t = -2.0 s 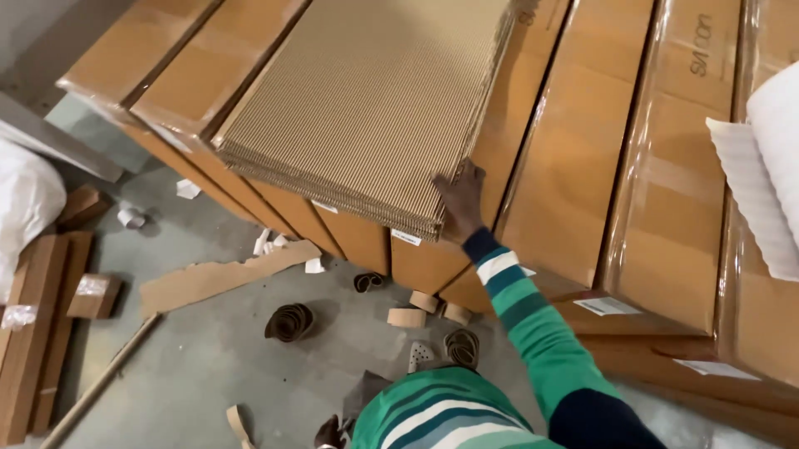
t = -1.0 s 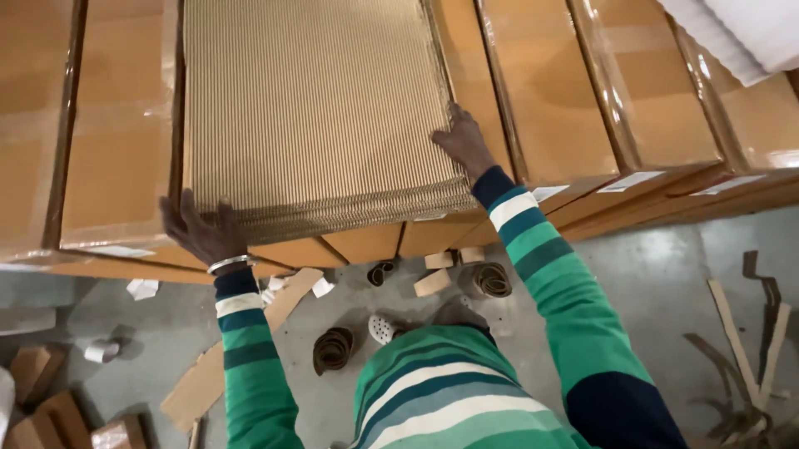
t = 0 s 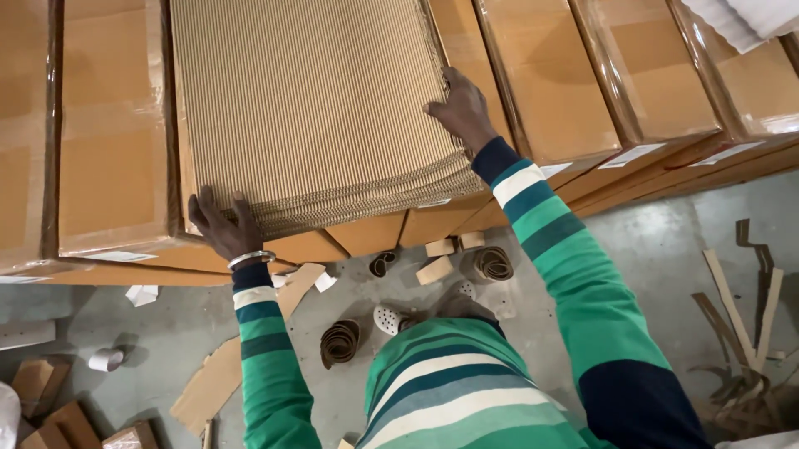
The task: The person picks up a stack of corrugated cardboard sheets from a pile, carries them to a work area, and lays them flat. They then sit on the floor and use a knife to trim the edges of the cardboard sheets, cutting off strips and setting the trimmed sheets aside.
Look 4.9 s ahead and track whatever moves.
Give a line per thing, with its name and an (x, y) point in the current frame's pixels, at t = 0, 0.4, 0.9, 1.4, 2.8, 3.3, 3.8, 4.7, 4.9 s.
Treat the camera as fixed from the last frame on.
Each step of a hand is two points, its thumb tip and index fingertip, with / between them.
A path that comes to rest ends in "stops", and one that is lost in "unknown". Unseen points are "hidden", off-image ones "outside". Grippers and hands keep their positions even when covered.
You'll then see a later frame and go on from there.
stack of brown corrugated cardboard sheets: (312, 69) (312, 69) (312, 70) (315, 73) (404, 134) (401, 133) (430, 114) outside outside
left hand: (235, 195)/(203, 187) (235, 194)/(204, 186) (234, 194)/(204, 188) (237, 196)/(204, 188) (323, 262)/(305, 249) (317, 206)/(315, 215) (352, 216)/(339, 203) outside outside
right hand: (425, 107)/(447, 67) (422, 104)/(445, 62) (422, 94)/(443, 60) (434, 99)/(446, 77) (553, 161)/(537, 150) (518, 123)/(520, 111) (564, 151)/(586, 121) outside outside

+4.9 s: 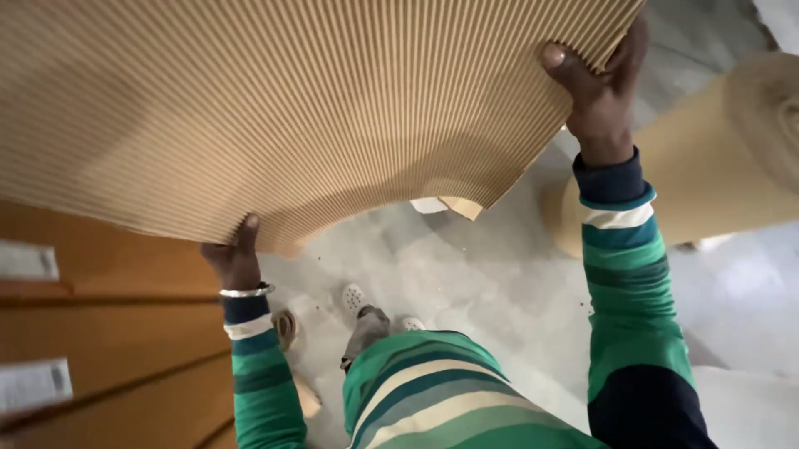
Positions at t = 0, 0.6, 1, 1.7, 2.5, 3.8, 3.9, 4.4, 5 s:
stack of brown corrugated cardboard sheets: (362, 87) outside outside outside outside outside outside outside outside
left hand: (248, 218)/(232, 211) (308, 59)/(285, 41) (375, 26)/(367, 22) outside outside outside outside outside outside
right hand: (552, 62)/(593, 18) (590, 43)/(620, 9) (600, 24)/outside (578, 16)/(594, 3) (557, 26)/(570, 25) (561, 70)/(563, 63) (564, 64)/(566, 61) (575, 15)/(606, 8) outside

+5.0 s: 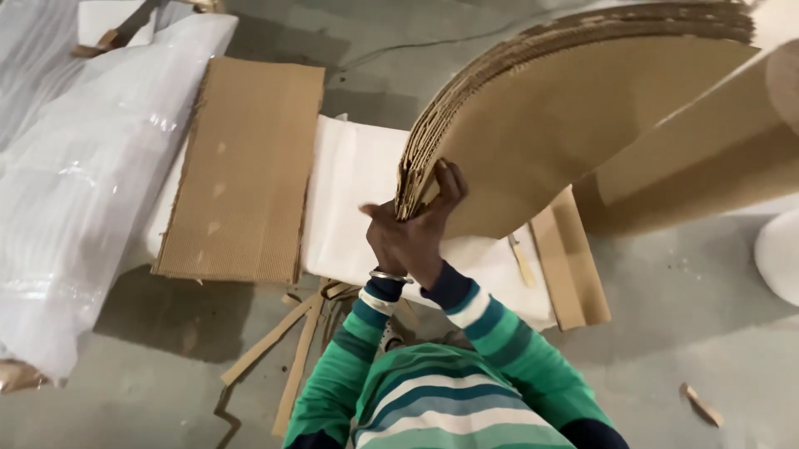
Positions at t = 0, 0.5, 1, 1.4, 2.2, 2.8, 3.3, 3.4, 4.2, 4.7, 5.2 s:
stack of brown corrugated cardboard sheets: (531, 131) (490, 113) (461, 138) (513, 146) (539, 125) (571, 123) (578, 120) (581, 119) (589, 115) (585, 119) (581, 120)
left hand: (413, 212)/(413, 205) (448, 226)/(423, 175) unknown
right hand: (365, 210)/(438, 166) (464, 163)/(486, 146) (558, 156)/(572, 140) (588, 147)/(601, 126) (573, 140)/(609, 99) (600, 143)/(679, 105) (601, 138)/(660, 113) (603, 137)/(660, 108) (648, 118)/(656, 98) (653, 120)/(648, 98) (646, 115)/(647, 97)

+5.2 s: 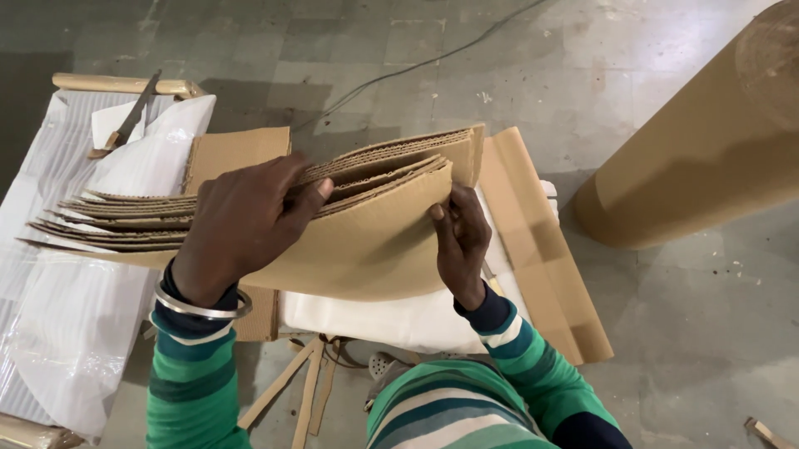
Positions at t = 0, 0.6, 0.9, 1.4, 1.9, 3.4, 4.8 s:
stack of brown corrugated cardboard sheets: (322, 243) (325, 243) (329, 235) (332, 232) (334, 235) (333, 235) (366, 224)
left hand: (326, 185)/(303, 183) (314, 175)/(303, 176) (304, 174)/(297, 179) (303, 177)/(298, 182) (306, 185)/(300, 187) (346, 166)/(342, 169) (372, 181)/(349, 118)
right hand: (435, 207)/(438, 184) (434, 210)/(433, 191) (448, 205)/(451, 193) (453, 195)/(461, 178) (457, 192)/(465, 166) (442, 197)/(471, 153) (426, 171)/(441, 135)

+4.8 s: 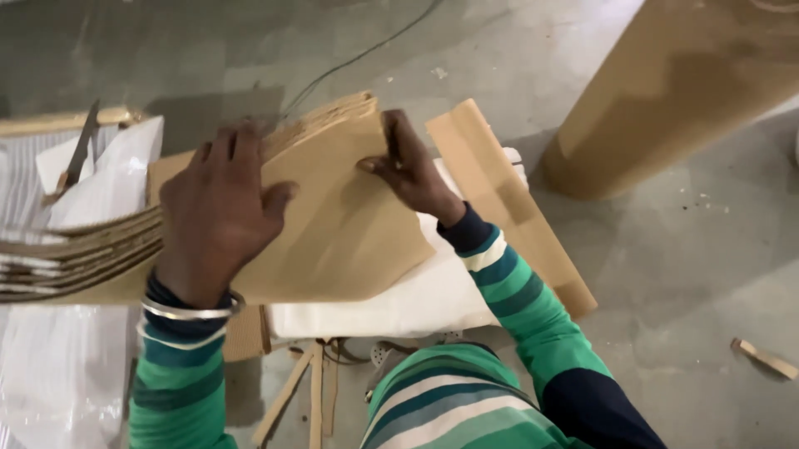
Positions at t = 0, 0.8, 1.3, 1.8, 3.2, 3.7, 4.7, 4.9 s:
stack of brown corrugated cardboard sheets: (306, 231) (413, 256) (381, 220) (352, 215) (261, 239) (277, 246) (279, 249) (287, 245)
right hand: (362, 165)/(370, 126) (337, 133)/(359, 79) (352, 114)/(375, 67) (354, 122)/(387, 62) (357, 132)/(398, 63) (362, 135)/(392, 70) (365, 161)/(400, 71) (372, 161)/(376, 98)

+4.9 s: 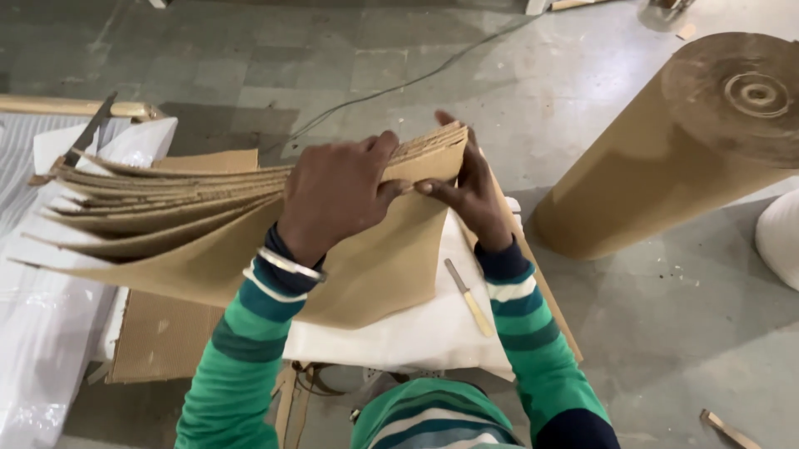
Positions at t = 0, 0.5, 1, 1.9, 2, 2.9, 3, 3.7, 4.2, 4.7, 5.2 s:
stack of brown corrugated cardboard sheets: (331, 256) (328, 259) (308, 252) (290, 238) (286, 239) (293, 233) (292, 232) (291, 230) (289, 233) stops
left hand: (409, 187)/(386, 150) (403, 185)/(373, 149) (247, 230)/(202, 187) (203, 217)/(154, 195) (200, 213)/(153, 186) (201, 216)/(152, 189) (201, 213)/(150, 188) (203, 213)/(155, 186) (204, 218)/(160, 190) (208, 219)/(155, 198) (203, 224)/(162, 190)
right hand: (418, 190)/(430, 136) (433, 177)/(439, 158) (439, 169)/(445, 149) (456, 184)/(474, 165) (462, 186)/(483, 166) (473, 190)/(511, 164) (476, 189)/(508, 163) (469, 187)/(496, 167) (464, 191)/(484, 174) (459, 194)/(473, 179) (454, 198)/(469, 178)

